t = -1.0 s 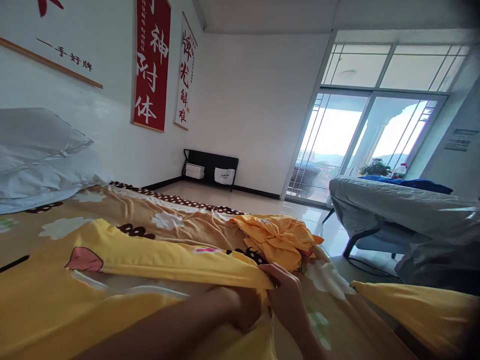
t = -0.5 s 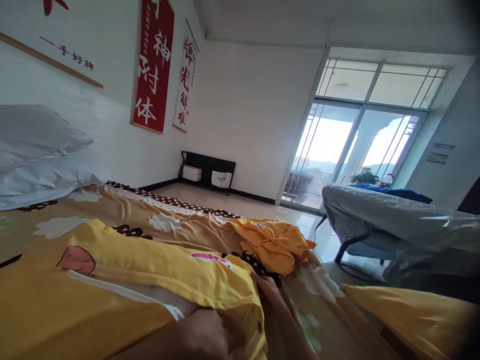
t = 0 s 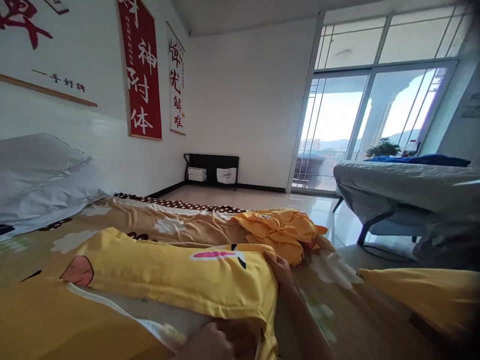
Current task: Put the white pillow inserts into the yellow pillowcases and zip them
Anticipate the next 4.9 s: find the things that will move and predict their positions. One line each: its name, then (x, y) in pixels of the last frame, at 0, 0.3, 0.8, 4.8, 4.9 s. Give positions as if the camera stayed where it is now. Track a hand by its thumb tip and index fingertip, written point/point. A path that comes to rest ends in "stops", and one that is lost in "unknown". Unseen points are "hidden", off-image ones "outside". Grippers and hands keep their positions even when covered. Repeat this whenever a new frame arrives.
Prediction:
yellow cartoon pillowcase: (146, 295) (145, 303) (140, 300) (127, 321) (126, 324)
white pillow insert: (154, 318) (145, 289) (135, 297) hidden hidden
left hand: (244, 358)/(253, 350) (228, 314)/(241, 291) (232, 316)/(229, 319) (184, 264)/(177, 246) (174, 261)/(167, 256)

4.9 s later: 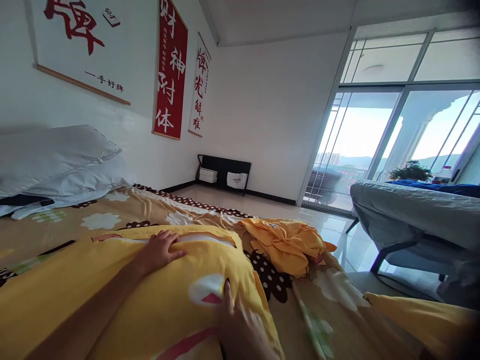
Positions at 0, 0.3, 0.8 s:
yellow cartoon pillowcase: (143, 295) (135, 282) (119, 260)
left hand: (187, 249)/(180, 244) (184, 239)/(177, 247) (202, 325)/(208, 324)
right hand: (231, 318)/(222, 303) (224, 305)/(219, 300) (223, 286)/(216, 280)

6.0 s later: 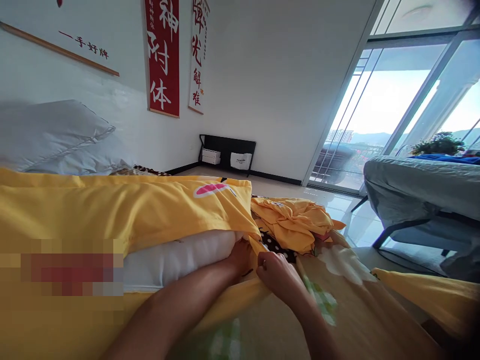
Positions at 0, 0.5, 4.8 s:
right hand: (262, 265)/(259, 272) (261, 266)/(257, 270) (269, 284)/(261, 295)

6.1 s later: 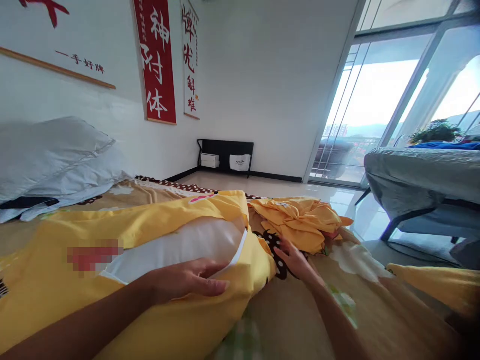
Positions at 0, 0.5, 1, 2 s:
yellow cartoon pillowcase: (135, 280) (154, 267) (164, 267) (153, 273)
left hand: (227, 290)/(244, 275) (217, 226)/(220, 227) (198, 208)/(195, 214) (232, 232)/(216, 221)
right hand: (270, 245)/(271, 235) (262, 260)/(263, 262) (277, 251)/(278, 260) (263, 272)/(264, 272)

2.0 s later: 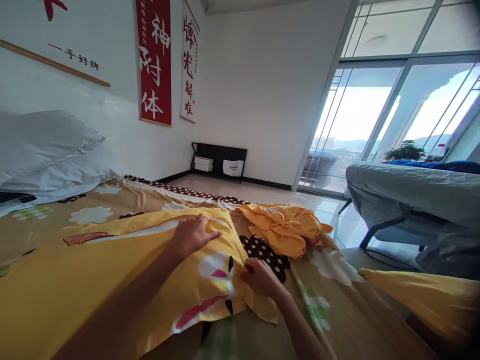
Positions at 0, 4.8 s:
left hand: (218, 234)/(203, 223) (269, 300)/(276, 294)
right hand: (247, 275)/(247, 276) (259, 290)/(261, 294)

